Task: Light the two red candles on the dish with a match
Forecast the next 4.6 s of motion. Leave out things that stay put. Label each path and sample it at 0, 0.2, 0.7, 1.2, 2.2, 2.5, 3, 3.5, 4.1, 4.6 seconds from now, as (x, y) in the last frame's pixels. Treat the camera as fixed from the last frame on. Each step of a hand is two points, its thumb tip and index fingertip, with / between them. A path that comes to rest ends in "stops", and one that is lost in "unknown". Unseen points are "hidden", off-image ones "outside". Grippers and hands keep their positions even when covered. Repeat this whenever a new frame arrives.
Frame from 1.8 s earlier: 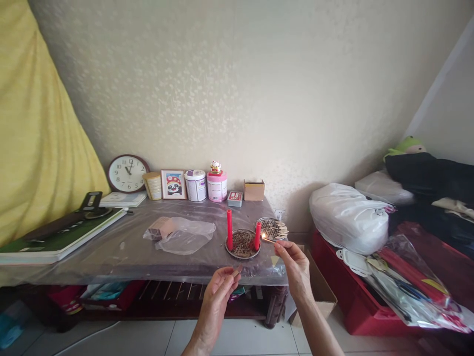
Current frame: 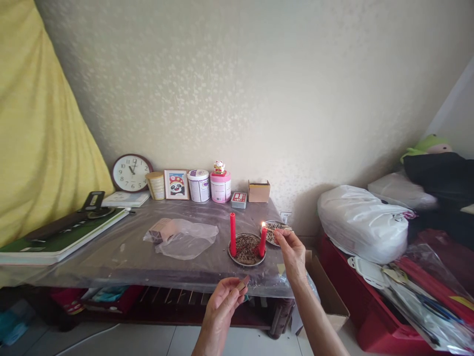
wooden match: (270, 229) (270, 229) (271, 230) (272, 229) (258, 227) (246, 223) (238, 216) stops
right hand: (276, 231)/(276, 233) (277, 231)/(276, 232) (278, 232)/(278, 233) (278, 232)/(280, 232) (265, 231)/(267, 232) (252, 227)/(254, 228) (242, 220)/(243, 222) stops

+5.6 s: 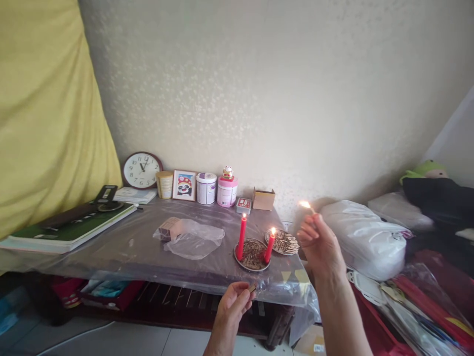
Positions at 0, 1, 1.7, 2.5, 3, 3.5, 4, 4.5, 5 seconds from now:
wooden match: (312, 210) (278, 235) hidden hidden hidden hidden hidden hidden hidden
small brown matchbox: (252, 289) (255, 290) (257, 303) (258, 312) stops
left hand: (247, 288)/(248, 287) (249, 290)/(250, 291) (254, 303)/(253, 301) (260, 315)/(256, 307) stops
right hand: (312, 217)/(308, 222) (284, 234)/(281, 235) (266, 297)/(261, 309) (265, 311)/(259, 307) (262, 315)/(258, 308) stops

